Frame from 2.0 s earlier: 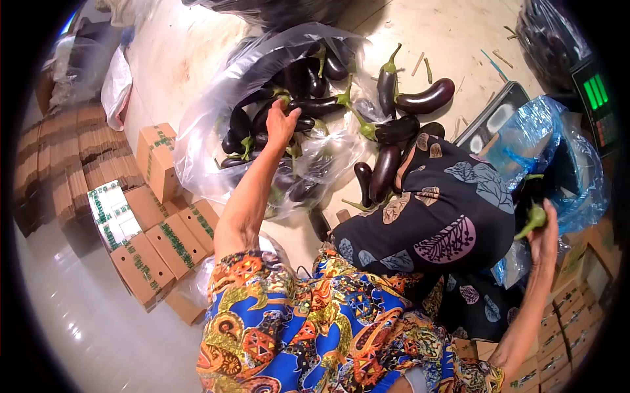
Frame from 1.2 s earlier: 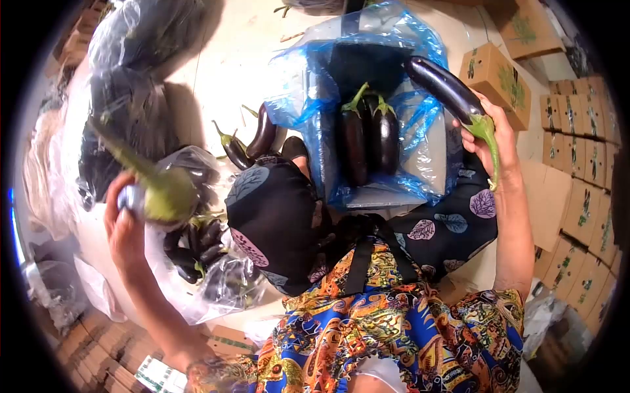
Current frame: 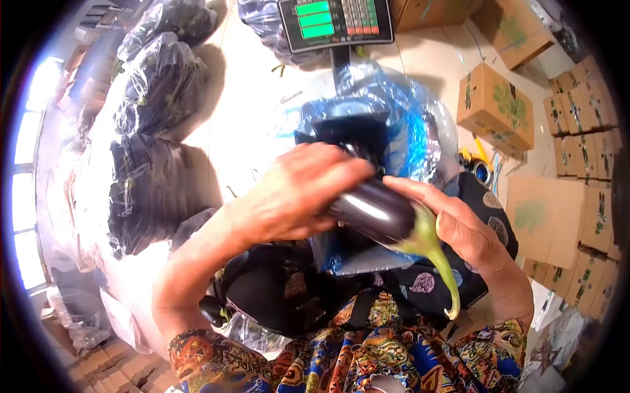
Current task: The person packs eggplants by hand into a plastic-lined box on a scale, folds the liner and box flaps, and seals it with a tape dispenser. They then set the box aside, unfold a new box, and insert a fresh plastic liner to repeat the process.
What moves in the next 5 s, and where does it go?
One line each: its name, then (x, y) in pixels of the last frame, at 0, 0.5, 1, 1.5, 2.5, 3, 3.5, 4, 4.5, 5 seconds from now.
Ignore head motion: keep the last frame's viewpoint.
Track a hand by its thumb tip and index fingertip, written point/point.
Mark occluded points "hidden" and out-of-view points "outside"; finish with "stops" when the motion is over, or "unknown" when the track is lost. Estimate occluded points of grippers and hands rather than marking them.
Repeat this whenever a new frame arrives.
dark eggplant with long curved stem: (376, 212) (241, 246) (257, 251) (253, 248) (241, 245) hidden hidden hidden hidden hidden
glossy dark eggplant with green stem: (370, 191) (363, 176) (365, 181) (371, 188) (367, 183) (372, 165) (372, 165) (374, 169) (374, 164) (363, 178)
blue plastic liner: (374, 147) (374, 147) (374, 147) (374, 147) (374, 147) (352, 165) (360, 160) (390, 159) (368, 170) (355, 171)
left hand: (330, 212)/(367, 166) (251, 266)/(239, 258) (268, 270)/(255, 263) (267, 268)/(255, 260) (240, 235)/(231, 222) (274, 136)/(269, 125) (300, 142)/(297, 115) (376, 179)/(365, 187) (377, 259)/(367, 238) (314, 162)/(316, 138)
right hand: (443, 218)/(392, 178) (364, 165)/(375, 151) (352, 167)/(364, 147) (354, 173)/(361, 140) (352, 184)/(351, 151) (413, 80)/(413, 95) (414, 76)/(405, 74) (472, 86)/(470, 72) (393, 165)/(380, 162) (352, 207)/(373, 165)

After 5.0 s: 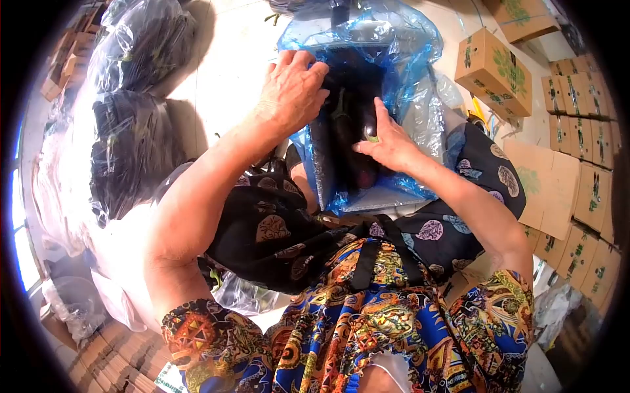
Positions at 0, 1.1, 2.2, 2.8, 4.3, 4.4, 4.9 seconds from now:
blue plastic liner: (364, 103) (367, 112) (373, 109) (369, 110) (388, 160) (376, 150) (360, 150)
left hand: (320, 93)/(324, 68) (364, 148)/(381, 134) (380, 149)/(379, 134) (299, 63)/(291, 62) (341, 191)/(353, 177) (353, 136)/(356, 123) (397, 95)/(417, 61)
right hand: (359, 145)/(379, 104) (402, 164)/(401, 157) (384, 186)/(382, 181) (424, 35)/(427, 35) (410, 182)/(402, 169) (408, 141)/(401, 136) (346, 148)/(342, 134)

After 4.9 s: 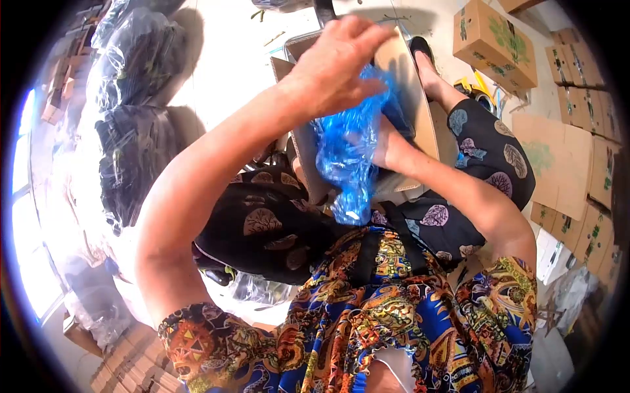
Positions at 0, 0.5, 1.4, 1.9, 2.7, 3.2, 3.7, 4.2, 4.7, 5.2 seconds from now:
blue plastic liner: (352, 138) (362, 110) (348, 109) (352, 110) (353, 114) (365, 129) (361, 120) (359, 118) (329, 119) (329, 119)
cardboard box with green print: (354, 118) (354, 118) (354, 118) (354, 118) (361, 124) (357, 131) (357, 126) (360, 123) (347, 121) (347, 119)
left hand: (377, 76)/(391, 36) (334, 152)/(336, 149) (333, 82)/(336, 77) (346, 77)/(346, 76) (326, 73)/(340, 59) (354, 152)/(354, 82) (338, 158)/(355, 88) (341, 153)/(356, 88) (337, 148)/(353, 90) (324, 71)/(318, 49)
right hand: (338, 137)/(334, 122) (369, 98)/(369, 91) (385, 140)/(382, 134) (380, 146)/(377, 140) (338, 133)/(348, 99) (376, 195)/(384, 186) (392, 144)/(390, 146) (381, 135)/(378, 132) (353, 135)/(366, 125) (351, 126)/(389, 89)

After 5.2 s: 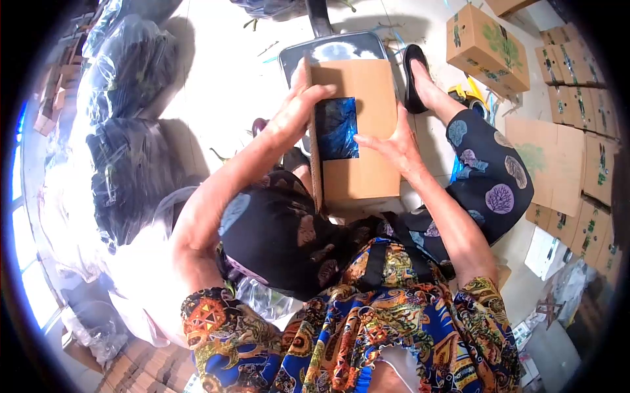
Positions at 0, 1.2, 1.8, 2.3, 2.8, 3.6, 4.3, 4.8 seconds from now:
cardboard box with green print: (352, 133) (361, 108) (364, 103) (350, 106) (347, 114) stops
yellow tape dispenser: (469, 100) (469, 100) (466, 102) (489, 56) (424, 33) (352, 73) (340, 82) (337, 84)
left hand: (332, 85)/(322, 60) (362, 58)/(356, 43) (349, 53)/(356, 37) (358, 55)/(351, 44) (358, 52)/(350, 41) (264, 59)/(300, 74) (250, 76)/(281, 80) (277, 77)/(289, 88)
right hand: (357, 139)/(392, 100) (489, 104)/(492, 101) (474, 105)/(477, 97) (502, 73)/(491, 51) (423, 61)/(417, 24) (357, 102)/(360, 58) (348, 102)/(342, 62) (346, 103)/(341, 63)

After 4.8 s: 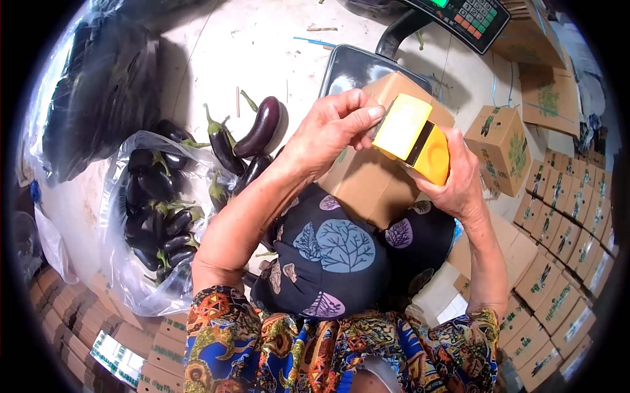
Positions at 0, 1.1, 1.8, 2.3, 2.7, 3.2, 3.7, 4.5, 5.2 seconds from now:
yellow tape dispenser: (413, 142) (400, 154) (406, 162) (398, 164) (396, 160) (428, 176) (427, 180) (392, 141) (429, 188)
left hand: (380, 106)/(380, 123) (344, 124)/(339, 123) (383, 93)/(377, 66) (418, 126)/(423, 91) (414, 121)/(418, 87) (412, 124)/(415, 91) (379, 89)/(370, 79) (376, 112)/(365, 93) (370, 111)/(353, 98)
right hand: (412, 166)/(435, 133) (415, 179)/(432, 155) (421, 183)/(433, 159) (421, 186)/(432, 159) (422, 180)/(431, 153) (443, 201)/(456, 174) (429, 195)/(443, 174) (408, 166)/(424, 140) (429, 202)/(445, 186)

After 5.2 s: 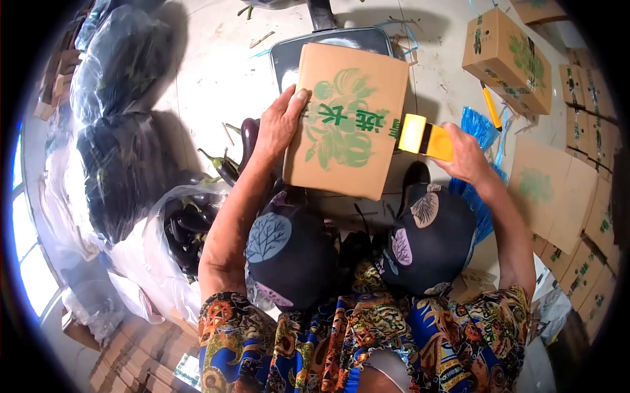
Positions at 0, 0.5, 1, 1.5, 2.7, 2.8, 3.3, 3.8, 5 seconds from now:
cardboard box with green print: (346, 122) (357, 118) (333, 111) (326, 110) (402, 136) (392, 136) (342, 130) (329, 96) (313, 116)
yellow tape dispenser: (427, 139) (399, 125) (332, 99) (429, 140) (463, 97) (445, 94) (394, 57) (417, 121) (364, 113)
left hand: (302, 93)/(295, 88) (306, 87)/(320, 97) (294, 76)/(296, 72) (286, 77)/(289, 82) (377, 131)/(372, 85) (312, 110)/(308, 106) (270, 130)/(285, 132) (268, 55)/(268, 57) (270, 107)/(274, 106)
right hand: (433, 156)/(443, 130) (421, 149)/(430, 114) (364, 118)/(377, 90) (430, 158)/(447, 137) (467, 86)/(457, 85) (447, 82)/(434, 80) (401, 39)/(384, 45) (420, 114)/(408, 99) (365, 150)/(376, 92)

